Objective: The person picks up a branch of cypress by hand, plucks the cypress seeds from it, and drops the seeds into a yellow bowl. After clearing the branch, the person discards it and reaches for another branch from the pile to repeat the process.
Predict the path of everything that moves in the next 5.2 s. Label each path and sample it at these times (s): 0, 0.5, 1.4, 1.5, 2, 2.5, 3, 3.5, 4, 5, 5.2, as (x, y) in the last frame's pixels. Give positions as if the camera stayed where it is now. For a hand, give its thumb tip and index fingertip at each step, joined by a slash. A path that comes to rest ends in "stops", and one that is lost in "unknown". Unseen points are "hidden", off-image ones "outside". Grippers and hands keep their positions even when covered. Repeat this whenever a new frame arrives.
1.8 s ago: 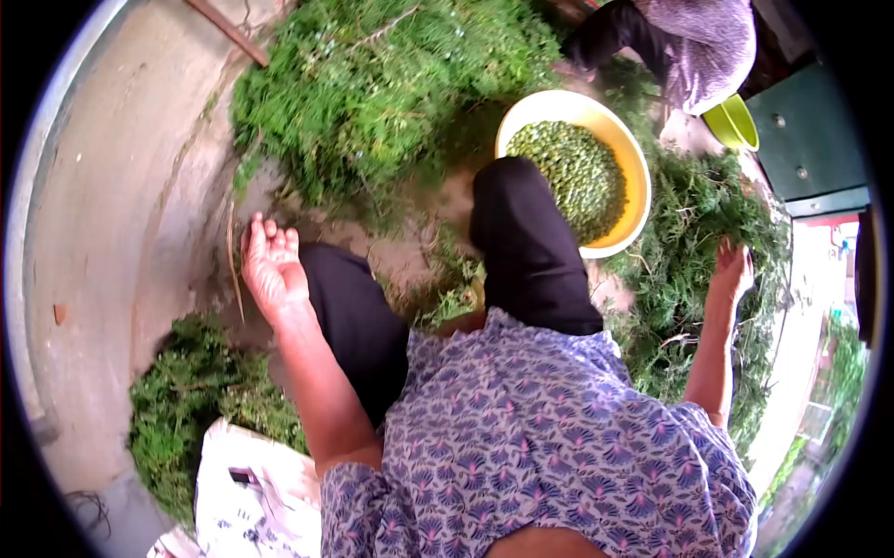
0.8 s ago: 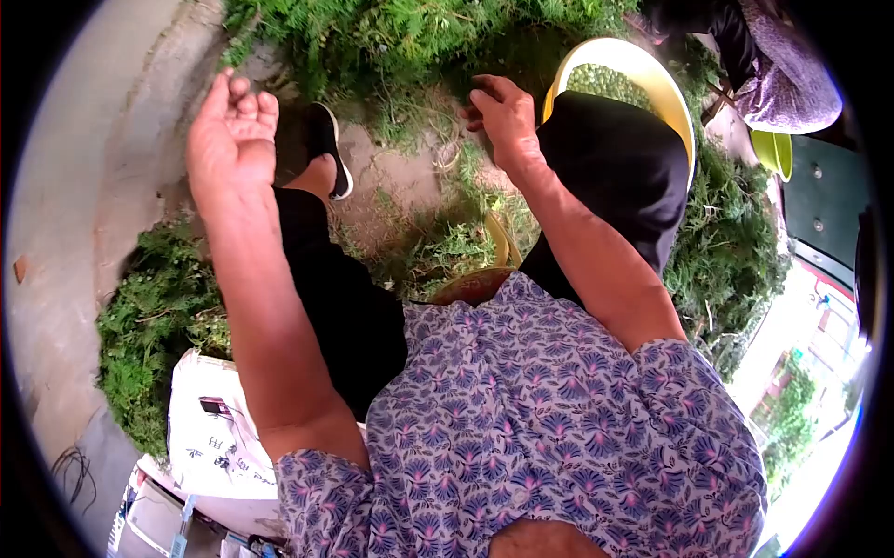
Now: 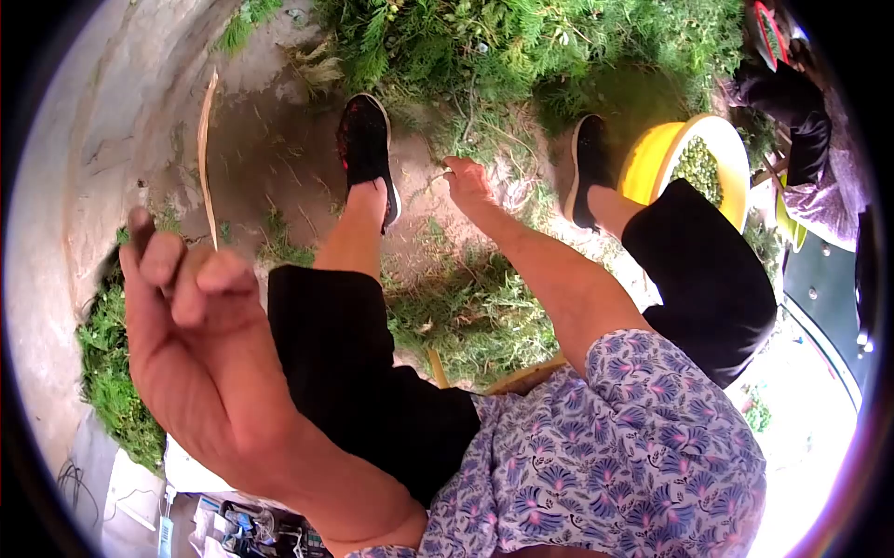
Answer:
left hand: (136, 260)/(147, 210) (129, 253)/(149, 192) (175, 145)/(215, 94) (185, 126)/(227, 78) (200, 92)/(239, 45) (222, 64)/(272, 21) outside (762, 7)/(754, 11) outside outside outside
right hand: (444, 176)/(443, 166) (460, 135)/(462, 128) (474, 52)/(486, 51) (468, 58)/(489, 54) (521, 90)/(519, 90) (523, 83)/(516, 79) (712, 162)/(711, 152) (624, 306)/(610, 260) (514, 333)/(518, 324) (520, 336)/(511, 322) (514, 334)/(504, 321)

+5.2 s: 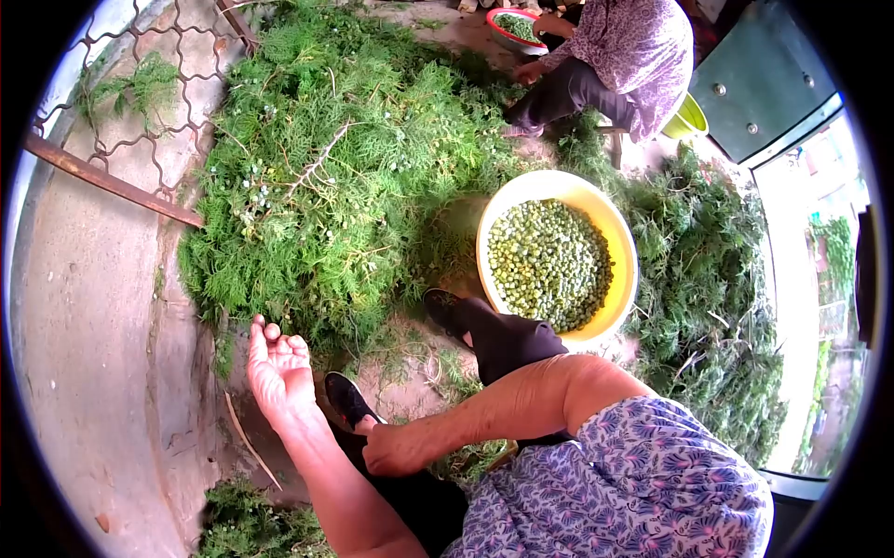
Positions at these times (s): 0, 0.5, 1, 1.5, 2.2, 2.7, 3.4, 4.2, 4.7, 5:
left hand: (249, 326)/(257, 318) (249, 325)/(257, 318) (231, 337)/(238, 331) (215, 345)/(223, 338) (230, 332)/(239, 324) (234, 328)/(244, 322) (234, 326)/(243, 318) (381, 368)/(375, 329) (434, 382)/(440, 371) (430, 382)/(427, 378)
right hand: (397, 460)/(391, 456) (396, 458)/(394, 456) (396, 466)/(398, 458) (402, 456)/(405, 447) (400, 467)/(402, 458) (399, 467)/(400, 458) (392, 464)/(394, 457) (397, 464)/(396, 459) (389, 476)/(387, 475) (400, 473)/(402, 478)

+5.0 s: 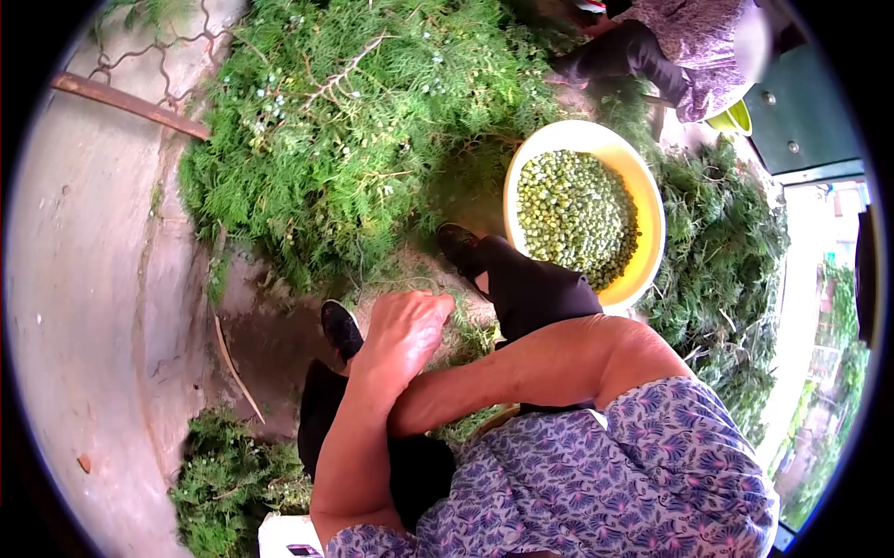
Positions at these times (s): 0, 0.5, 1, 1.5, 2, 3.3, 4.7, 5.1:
leafy cypress branch: hidden hidden hidden hidden hidden (264, 209) (240, 226) (242, 202)
left hand: (441, 326)/(438, 320) (422, 319)/(431, 291) (388, 290)/(375, 266) (402, 310)/(395, 274) (374, 311)/(371, 287) (250, 288)/(255, 271) (271, 262)/(263, 257) (284, 247)/(281, 236)
right hand: (395, 428)/(395, 432) (393, 424)/(383, 423) (397, 416)/(402, 413) (380, 419)/(385, 416) (426, 243)/(423, 243) (289, 265)/(309, 267) (311, 163)/(303, 173) (286, 233)/(281, 210)

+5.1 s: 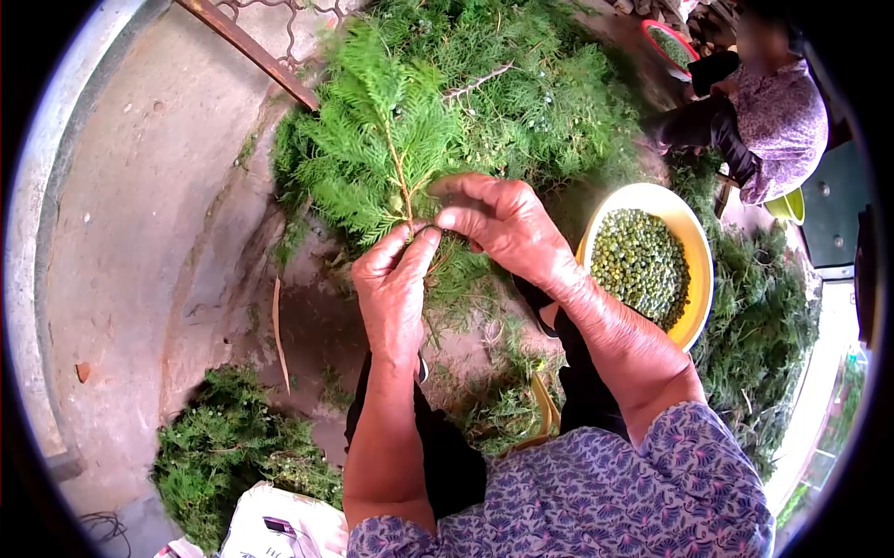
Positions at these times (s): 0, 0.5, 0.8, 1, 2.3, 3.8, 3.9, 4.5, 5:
leafy cypress branch: (398, 174) (403, 179) (419, 174) (416, 173) (389, 205) (373, 194) (375, 189) (324, 205) (375, 198)
handful of green cypress seeds: (478, 177) (489, 179) hidden hidden (475, 200) hidden hidden (495, 214) (510, 191)
left hand: (430, 227)/(426, 217) (429, 228)/(429, 222) (424, 217)/(433, 228) (431, 228)/(430, 235) (376, 216)/(396, 212) (425, 228)/(421, 217) (425, 230)/(417, 208) (347, 224)/(340, 212) (391, 222)/(391, 205)
right hand: (444, 215)/(437, 194) (495, 153)/(487, 165) (466, 183)/(464, 184) (450, 206)/(436, 179) (488, 170)/(467, 179) (442, 226)/(434, 215) (438, 235)/(431, 225) (485, 185)/(481, 188) (449, 218)/(445, 200)

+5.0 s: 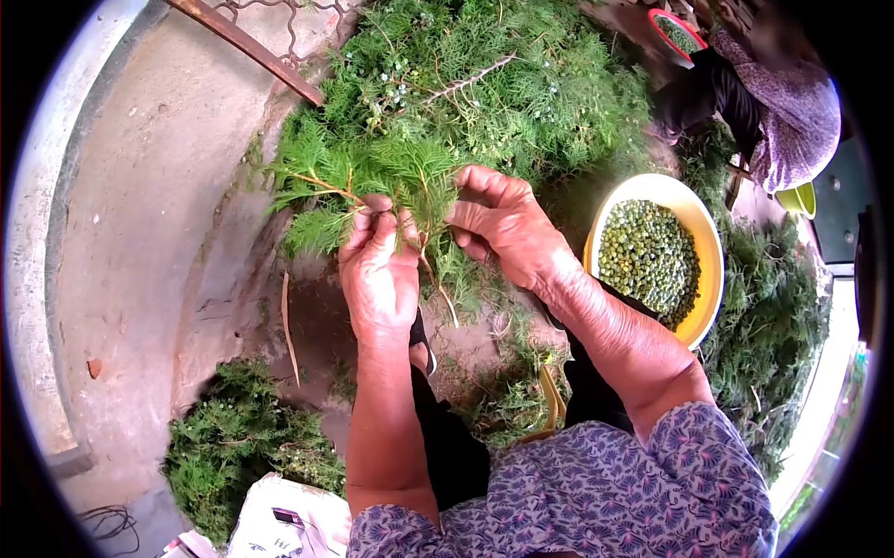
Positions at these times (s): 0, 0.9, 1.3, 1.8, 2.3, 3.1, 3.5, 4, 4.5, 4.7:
leafy cypress branch: (370, 193) (365, 201) (344, 218) (360, 206) (371, 269) hidden hidden hidden hidden hidden
handful of green cypress seeds: (505, 182) (530, 144) hidden hidden hidden hidden hidden hidden hidden hidden
left hand: (386, 216)/(386, 199) (389, 227)/(372, 201) (329, 219)/(346, 220) (362, 233)/(396, 232) (310, 252)/(310, 235) (287, 262)/(294, 254) (280, 281)/(290, 277) (277, 302)/(283, 286) stops
right hand: (444, 210)/(440, 192) (539, 124)/(527, 125) (682, 235)/(681, 228) (538, 285)/(534, 244) (503, 328)/(507, 337) (771, 343)/(774, 334) (492, 310)/(487, 299) (440, 274)/(446, 265) (429, 259)/(437, 258) (435, 263)/(443, 268)

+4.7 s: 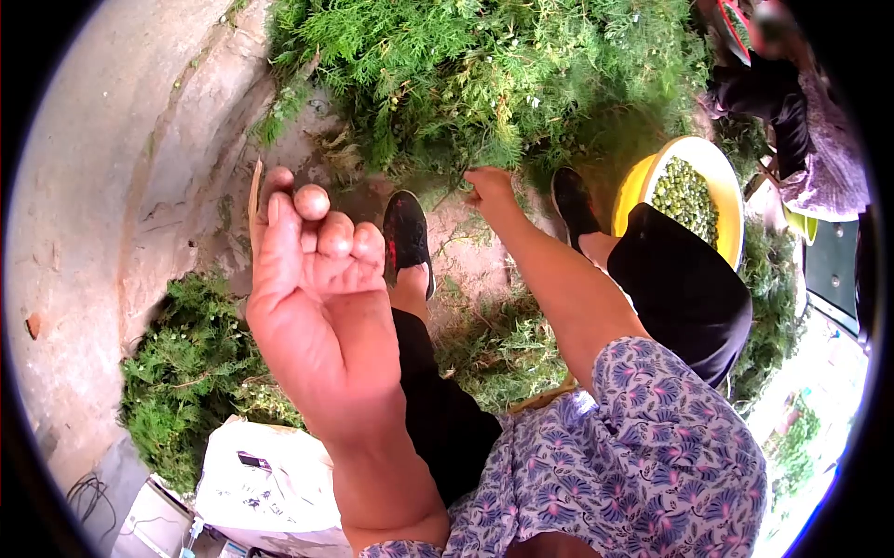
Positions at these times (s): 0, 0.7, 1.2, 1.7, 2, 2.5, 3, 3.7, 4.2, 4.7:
thin cypress branch with bare forked stem: (472, 156) (611, 266) (609, 350) (685, 355) (689, 404) (727, 424) (666, 388) (648, 413) (692, 339) (711, 323)
left hand: (269, 211)/(284, 179) (510, 255)/(514, 258) (546, 274)/(577, 270) (656, 404)/(664, 363) (644, 442)/(650, 416) (634, 450)/(642, 433) (625, 446)/(634, 430) (630, 439)/(629, 398) (635, 418)/(649, 391) (645, 407)/(657, 391)
right hand: (464, 167)/(474, 174) (620, 274)/(618, 285) (623, 453)/(624, 444) (724, 402)/(729, 366) (745, 375)/(733, 356) (797, 440)/(803, 430) unknown

